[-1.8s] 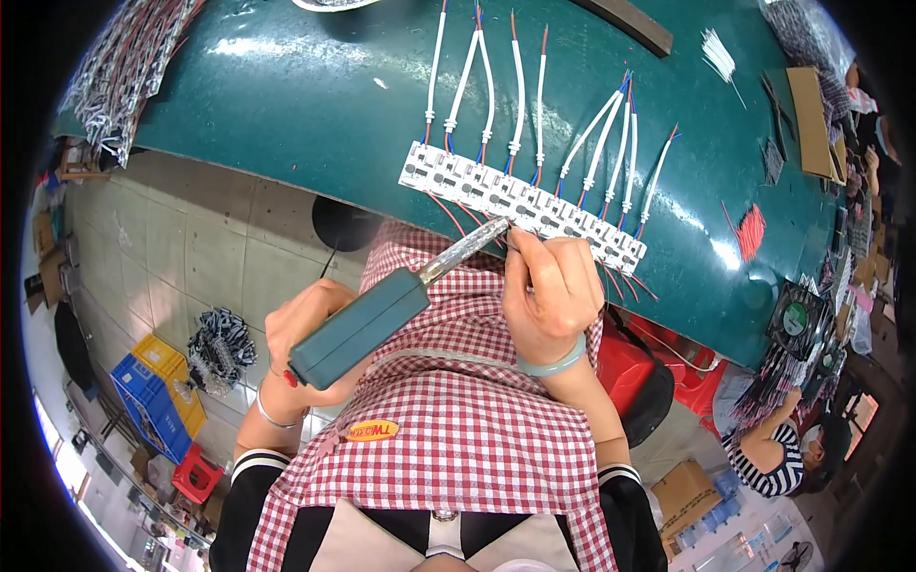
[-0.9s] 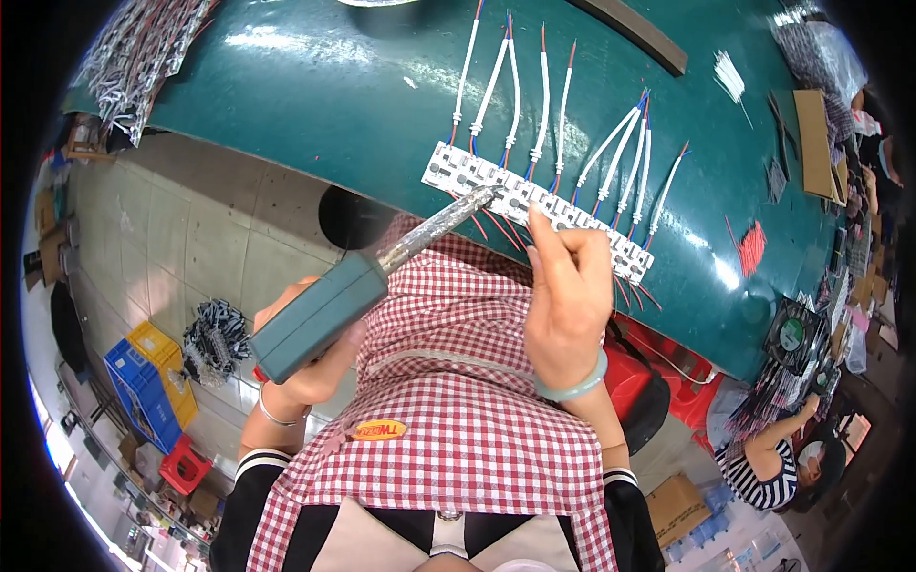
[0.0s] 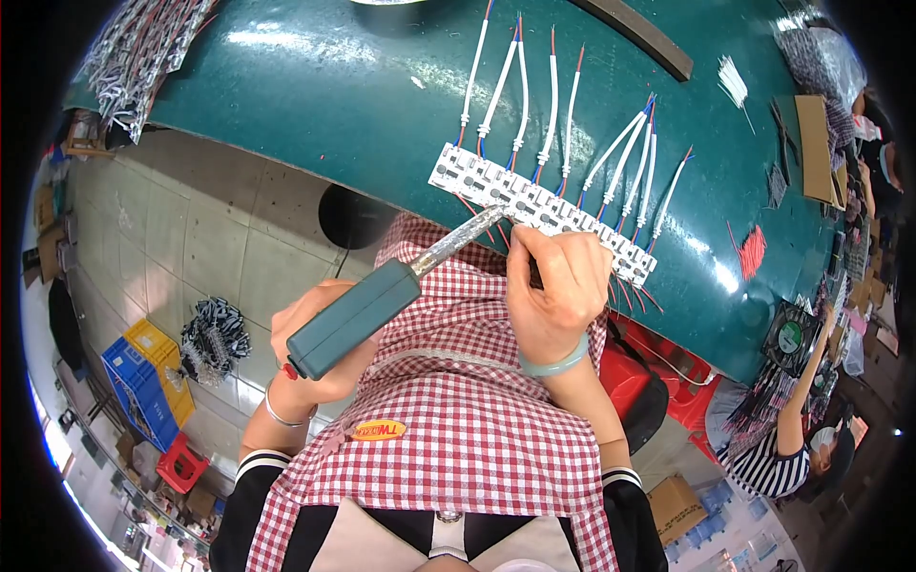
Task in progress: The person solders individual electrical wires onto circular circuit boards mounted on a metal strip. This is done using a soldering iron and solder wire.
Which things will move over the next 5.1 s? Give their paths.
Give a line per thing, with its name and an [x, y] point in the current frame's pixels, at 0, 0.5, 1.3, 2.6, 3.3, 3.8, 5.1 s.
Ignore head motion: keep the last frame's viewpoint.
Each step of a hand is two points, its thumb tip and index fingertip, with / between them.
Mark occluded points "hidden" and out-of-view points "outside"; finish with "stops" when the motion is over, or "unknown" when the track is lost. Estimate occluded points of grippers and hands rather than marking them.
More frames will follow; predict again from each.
green soldering gun: [372, 306] [379, 308] [298, 269] [312, 275] [332, 295] [357, 294] [333, 293]
left hand: [370, 330]/[367, 305] [365, 330]/[364, 304] [321, 294]/[308, 256] [338, 303]/[319, 266] [347, 321]/[335, 294] [350, 322]/[343, 296] [338, 315]/[330, 295]
right hand: [520, 239]/[523, 232] [517, 237]/[519, 234] [745, 210]/[750, 204] [783, 193]/[786, 192] [487, 221]/[486, 221] [491, 227]/[493, 215] [469, 203]/[470, 202]

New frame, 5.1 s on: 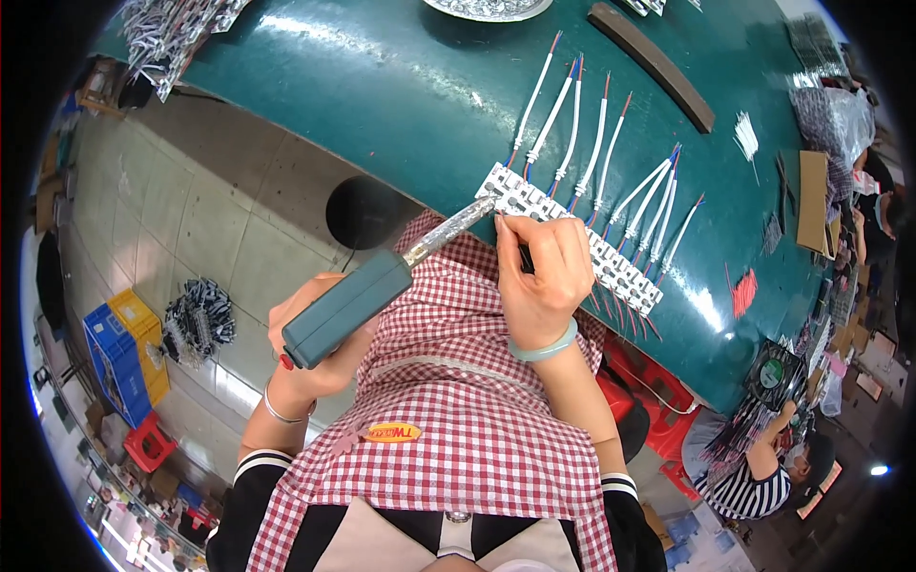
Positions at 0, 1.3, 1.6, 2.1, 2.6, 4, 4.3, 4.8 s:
green soldering gun: [365, 293] [321, 236] [346, 207] [390, 145] [457, 198] [409, 261] [437, 316] [467, 336]
white circuit board strip with wires: [574, 235] [565, 241] [551, 223] [518, 180] stops
small bunch of short white wires: hidden hidden hidden hidden hidden [683, 218] [598, 280] [576, 274]
left hand: [366, 316]/[363, 295] [357, 283]/[339, 229] [389, 261]/[371, 196] [376, 216]/[426, 156] [498, 280]/[513, 217] [444, 327]/[432, 254] [451, 363]/[447, 323] [459, 361]/[465, 337]
right hand: [508, 223]/[513, 223] [580, 261]/[587, 233] [540, 223]/[549, 196] [738, 152]/[742, 141] [737, 127]/[740, 123] [699, 235]/[693, 220] [605, 291]/[611, 279] [588, 295]/[590, 279]

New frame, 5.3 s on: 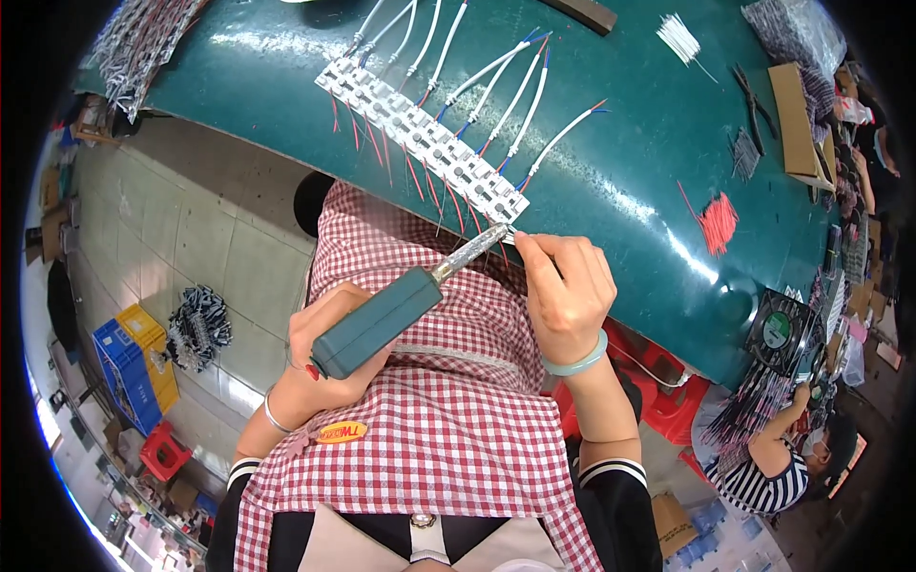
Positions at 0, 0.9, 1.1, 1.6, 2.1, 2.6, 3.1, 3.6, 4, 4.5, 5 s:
green soldering gun: [394, 310] [367, 317] [376, 317] [374, 319] [346, 314] [359, 308] [354, 309] [366, 305] [349, 315] [337, 303] [351, 301]
small bunch of short white wires: [511, 236] [503, 232] [504, 233] [505, 233] [501, 227] [490, 217] [493, 220] [492, 221] [492, 221] [485, 209] [480, 208]
left hand: [383, 340]/[384, 316] [377, 339]/[371, 315] [380, 338]/[375, 314] [377, 335]/[370, 312] [359, 333]/[354, 311] [359, 332]/[357, 308] [357, 333]/[355, 306] [362, 326]/[359, 298] [357, 328]/[352, 305] [347, 328]/[341, 298] [351, 322]/[345, 294]
right hand: [530, 260]/[527, 238] [525, 252]/[520, 231] [526, 251]/[521, 230] [529, 247]/[521, 231] [524, 245]/[518, 223] [517, 232]/[505, 211] [523, 236]/[510, 216] [520, 233]/[507, 215] [520, 235]/[509, 216] [507, 226]/[499, 207] [504, 223]/[493, 206]

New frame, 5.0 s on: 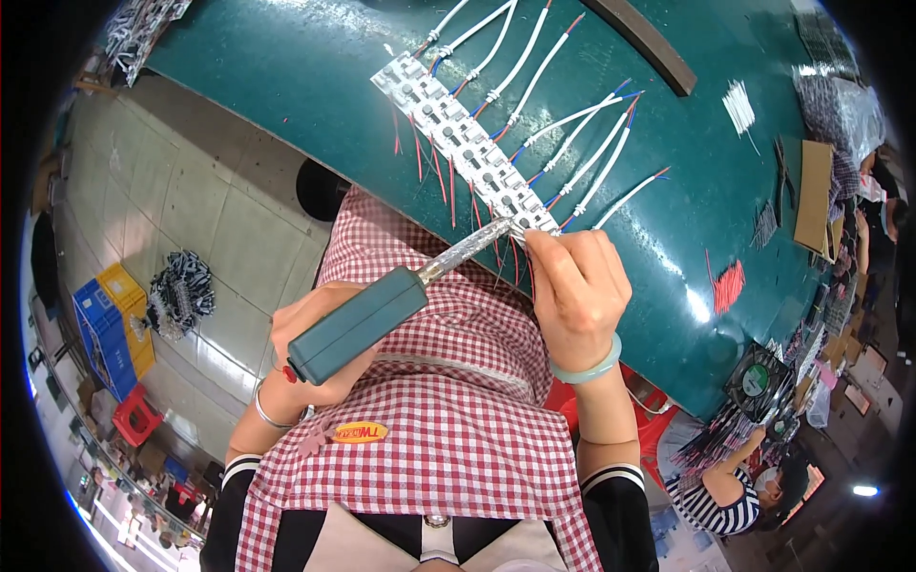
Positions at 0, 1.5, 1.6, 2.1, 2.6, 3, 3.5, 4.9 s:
green soldering gun: [375, 312] [379, 313] [379, 315] [366, 323] [383, 315] [368, 318] [349, 303] [343, 310]
small bunch of short white wires: [520, 235] [525, 242] [526, 244] [527, 241] [526, 245] [526, 245] [543, 267] [513, 231]
left hand: [372, 332]/[370, 305] [376, 333]/[374, 308] [375, 335]/[373, 312] [368, 338]/[367, 311] [374, 333]/[372, 309] [372, 337]/[369, 311] [358, 328]/[356, 299] [346, 327]/[344, 299]
right hand: [539, 252]/[535, 237] [545, 260]/[540, 240] [546, 261]/[541, 242] [546, 258]/[542, 241] [541, 259]/[542, 244] [542, 260]/[541, 245] [555, 276]/[560, 262] [532, 243]/[532, 229]

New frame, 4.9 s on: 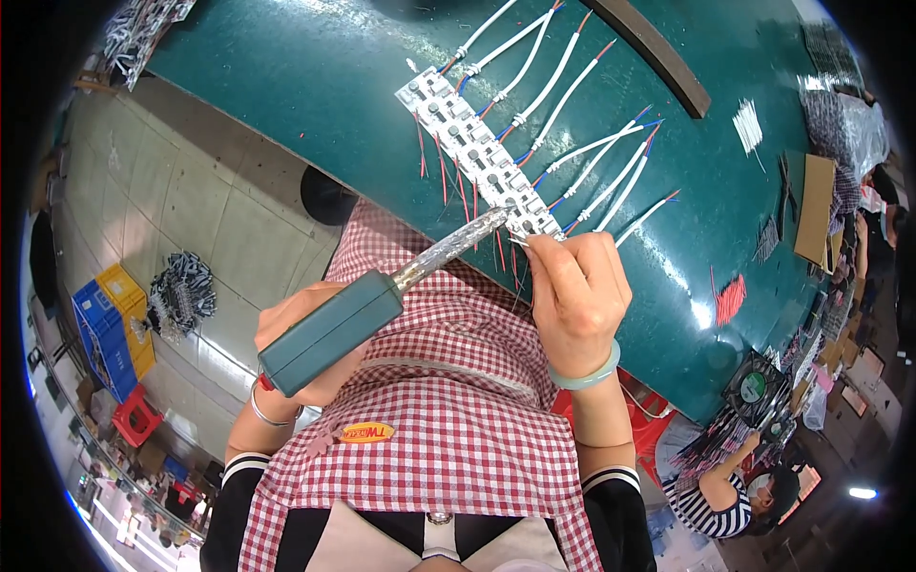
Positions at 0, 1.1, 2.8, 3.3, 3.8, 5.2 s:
green soldering gun: [352, 319] [347, 318] [329, 308] [322, 291] [345, 285] [297, 258]
small bunch of short white wires: [520, 242] hidden [498, 211] [499, 200] [491, 188] hidden
left hand: [355, 335]/[354, 309] [358, 333]/[347, 306] [345, 322]/[335, 296] [333, 315]/[329, 286] [345, 301]/[337, 273] [328, 287]/[315, 260]

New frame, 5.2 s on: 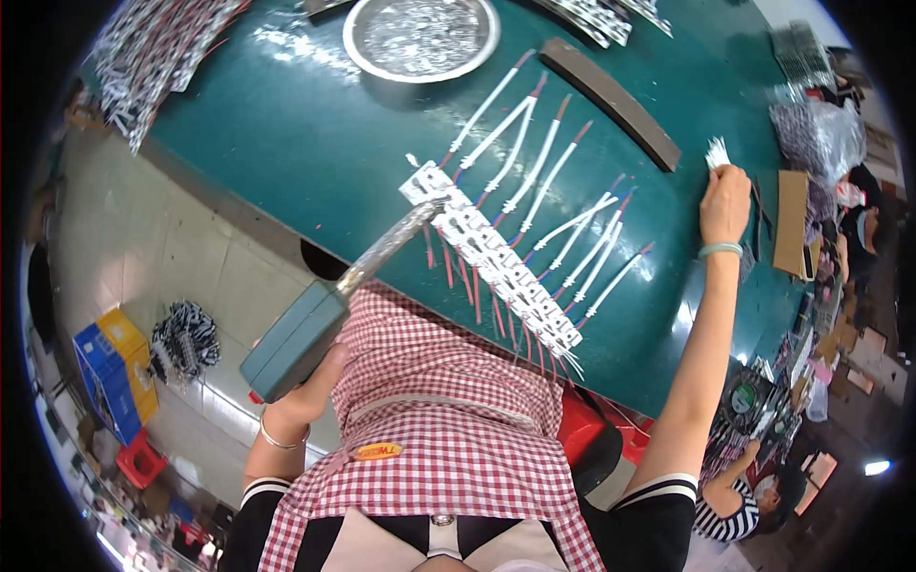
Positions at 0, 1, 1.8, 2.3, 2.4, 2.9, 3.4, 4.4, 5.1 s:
green soldering gun: [311, 325] [321, 324] [343, 319] [310, 322] [315, 324] [339, 315] [257, 301] [308, 297] [325, 294]
few short white wires: [717, 164] [471, 239] [460, 237] [459, 235] [459, 235] [462, 239] [461, 238] [451, 216] [444, 214]
left hand: [340, 349]/[328, 326] [339, 353]/[326, 324] [338, 348]/[330, 322] [326, 345]/[315, 320] [326, 346]/[316, 321] [332, 345]/[326, 314] [279, 319]/[258, 288] [321, 327]/[307, 297] [319, 327]/[313, 301]
right hand: [713, 170]/[717, 171] [490, 246]/[483, 239] [478, 251]/[473, 236] [477, 250]/[472, 235] [479, 250]/[473, 233] [480, 249]/[474, 239] [479, 248]/[474, 238] [466, 229]/[461, 216] [460, 234]/[455, 214]

